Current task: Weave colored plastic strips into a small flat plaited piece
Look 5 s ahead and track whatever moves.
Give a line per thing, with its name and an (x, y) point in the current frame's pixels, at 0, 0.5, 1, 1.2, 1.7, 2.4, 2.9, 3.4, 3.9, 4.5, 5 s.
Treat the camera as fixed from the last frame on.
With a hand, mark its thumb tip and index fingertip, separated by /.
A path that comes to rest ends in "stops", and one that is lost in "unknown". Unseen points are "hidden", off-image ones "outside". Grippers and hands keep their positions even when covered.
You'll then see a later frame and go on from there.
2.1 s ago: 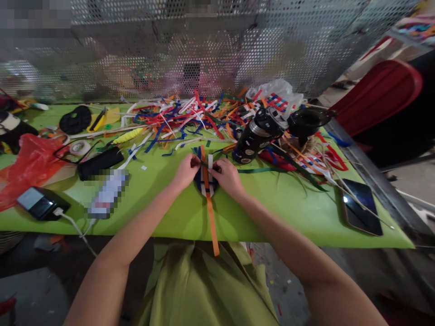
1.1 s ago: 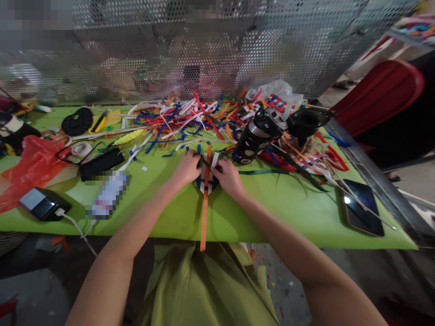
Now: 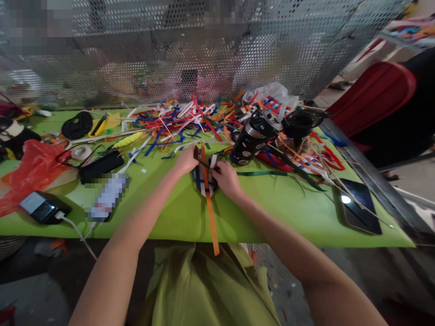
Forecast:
dark green plastic strip: (241, 174) (240, 175) (239, 175) (239, 175) (239, 175) (238, 173) (236, 172) (234, 172) (233, 171) stops
left hand: (199, 161)/(201, 154) (199, 158)/(199, 156) (197, 159)/(196, 160) (197, 160)/(196, 161) (197, 161)/(199, 158) (194, 165)/(198, 159) (192, 164)/(195, 162) (183, 160)/(192, 154) (182, 173)/(185, 167) (184, 174)/(187, 173) (177, 177)/(180, 175)
right hand: (211, 169)/(214, 172) (212, 167)/(216, 171) (213, 166)/(217, 171) (214, 166)/(217, 170) (213, 166)/(216, 171) (210, 168)/(213, 172) (207, 172)/(202, 159) (202, 174)/(198, 166) stops

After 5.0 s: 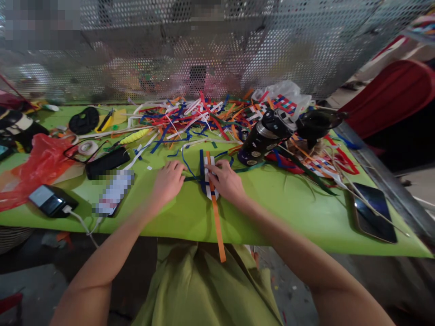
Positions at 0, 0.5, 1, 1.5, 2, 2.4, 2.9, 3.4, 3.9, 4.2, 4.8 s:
dark green plastic strip: (238, 171) (226, 172) (229, 172) (225, 175) (223, 181) (224, 186) (224, 184) (224, 186) (223, 187) (224, 186) (229, 187)
left hand: (183, 176)/(186, 174) (203, 196)/(204, 177) (205, 197)/(204, 177) (204, 196)/(204, 177) (205, 196)/(204, 178) (205, 195)/(204, 175) (203, 195)/(202, 178) (209, 196)/(204, 180) (209, 199)/(206, 182) (213, 203)/(216, 185) (217, 207)/(219, 188)
right hand: (210, 173)/(205, 165) (233, 173)/(223, 166) (243, 183)/(241, 180) (226, 185)/(225, 172) (227, 191)/(227, 182) (227, 191)/(229, 188) (229, 184)/(227, 186) (224, 182)/(226, 185) (225, 186)/(218, 184) (224, 195)/(216, 184) (237, 203)/(231, 188)

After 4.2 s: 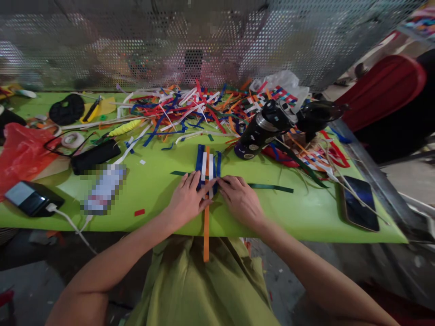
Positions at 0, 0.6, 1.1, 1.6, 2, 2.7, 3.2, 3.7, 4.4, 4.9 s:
left hand: (210, 197)/(213, 179) (213, 201)/(215, 181) (212, 200)/(215, 180) (213, 200)/(216, 181) (212, 201)/(215, 181) (201, 193)/(202, 177) (199, 194)/(200, 182) (198, 194)/(200, 187) (198, 195)/(199, 187) (199, 194)/(203, 187)
right hand: (221, 189)/(213, 178) (234, 197)/(228, 182) (225, 199)/(217, 181) (231, 200)/(225, 182) (227, 199)/(219, 181) (218, 189)/(213, 179) (214, 191)/(212, 183) (215, 191)/(212, 184) stops

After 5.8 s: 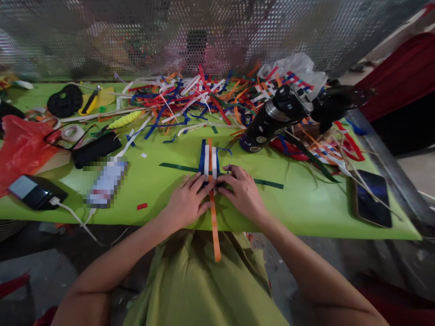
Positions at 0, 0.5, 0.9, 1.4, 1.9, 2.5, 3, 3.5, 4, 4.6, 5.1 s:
dark green plastic strip: (219, 176) (221, 176) (219, 174) (217, 175) (216, 176) (221, 181) (217, 179) (217, 179) (217, 179) (226, 181) (219, 180)
left hand: (211, 201)/(214, 181) (215, 210)/(216, 185) (215, 209)/(216, 185) (216, 209)/(216, 185) (215, 208)/(214, 186) (214, 207)/(217, 185) (216, 207)/(215, 187) stops
right hand: (220, 186)/(216, 181) (228, 181)/(223, 170) (215, 179)/(211, 175) (215, 179)/(207, 175) (214, 180)/(207, 177) (232, 178)/(225, 178) (229, 187)/(217, 182) (229, 189)/(220, 180) (225, 184)/(217, 179) (235, 181)/(224, 176) (229, 191)/(219, 179)

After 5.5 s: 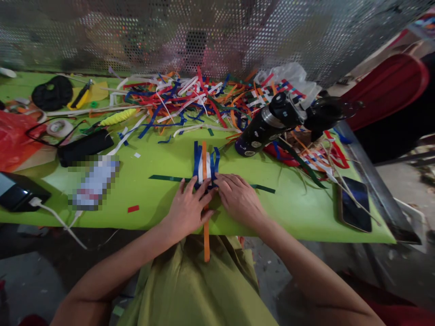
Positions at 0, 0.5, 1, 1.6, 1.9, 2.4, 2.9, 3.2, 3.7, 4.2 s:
right hand: (221, 190)/(212, 182) (213, 160)/(209, 142) (215, 157)/(209, 145) (211, 171)/(194, 165) (211, 171)/(193, 165) (210, 169)/(195, 161) (210, 169)/(196, 160) (210, 171)/(196, 163) (211, 172)/(196, 161) (211, 173)/(195, 166)

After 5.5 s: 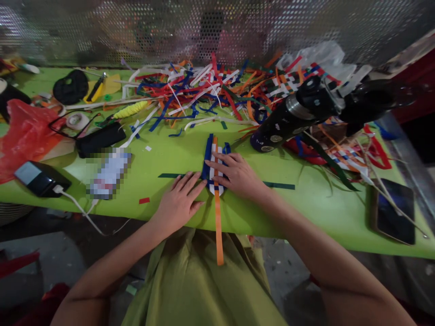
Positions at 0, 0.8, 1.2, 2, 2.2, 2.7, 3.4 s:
left hand: (201, 198)/(205, 180) (209, 191)/(206, 179) (210, 192)/(206, 179) (208, 190)/(209, 180) (211, 191)/(209, 180) (210, 191)/(209, 181) (202, 187)/(204, 175)

